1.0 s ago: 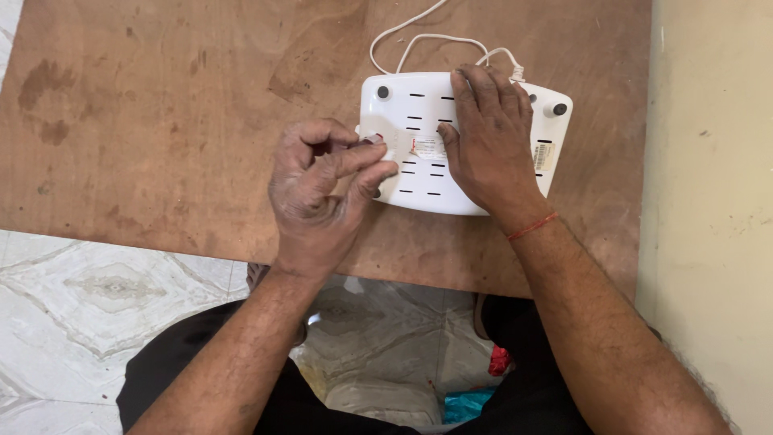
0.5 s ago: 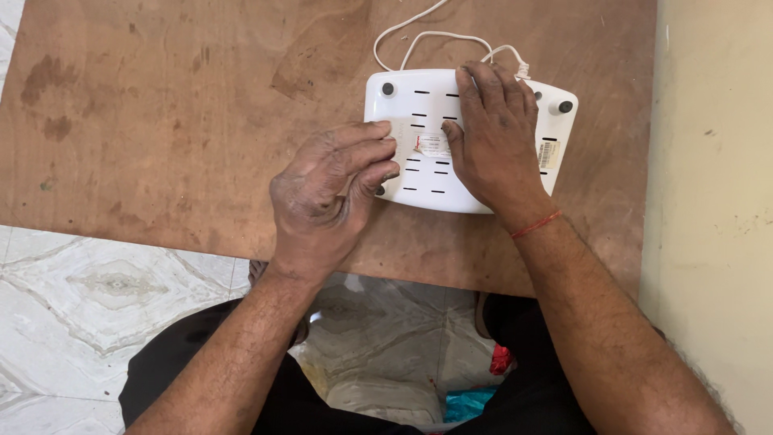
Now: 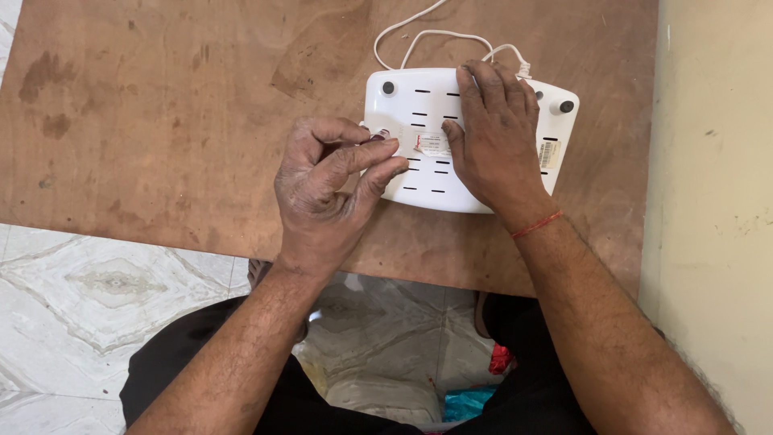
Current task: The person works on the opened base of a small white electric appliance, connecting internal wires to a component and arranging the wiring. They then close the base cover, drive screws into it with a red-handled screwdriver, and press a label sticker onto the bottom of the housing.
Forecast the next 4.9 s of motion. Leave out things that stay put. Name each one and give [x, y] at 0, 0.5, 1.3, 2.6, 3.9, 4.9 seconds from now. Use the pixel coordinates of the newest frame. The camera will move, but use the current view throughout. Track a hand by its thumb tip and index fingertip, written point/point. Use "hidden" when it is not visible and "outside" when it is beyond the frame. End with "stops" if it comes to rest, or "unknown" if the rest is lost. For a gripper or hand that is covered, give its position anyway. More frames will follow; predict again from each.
left hand: [402, 167]/[393, 146] [404, 172]/[404, 161] [411, 174]/[405, 151] [410, 171]/[410, 146] [409, 175]/[406, 146] [392, 162]/[403, 141]

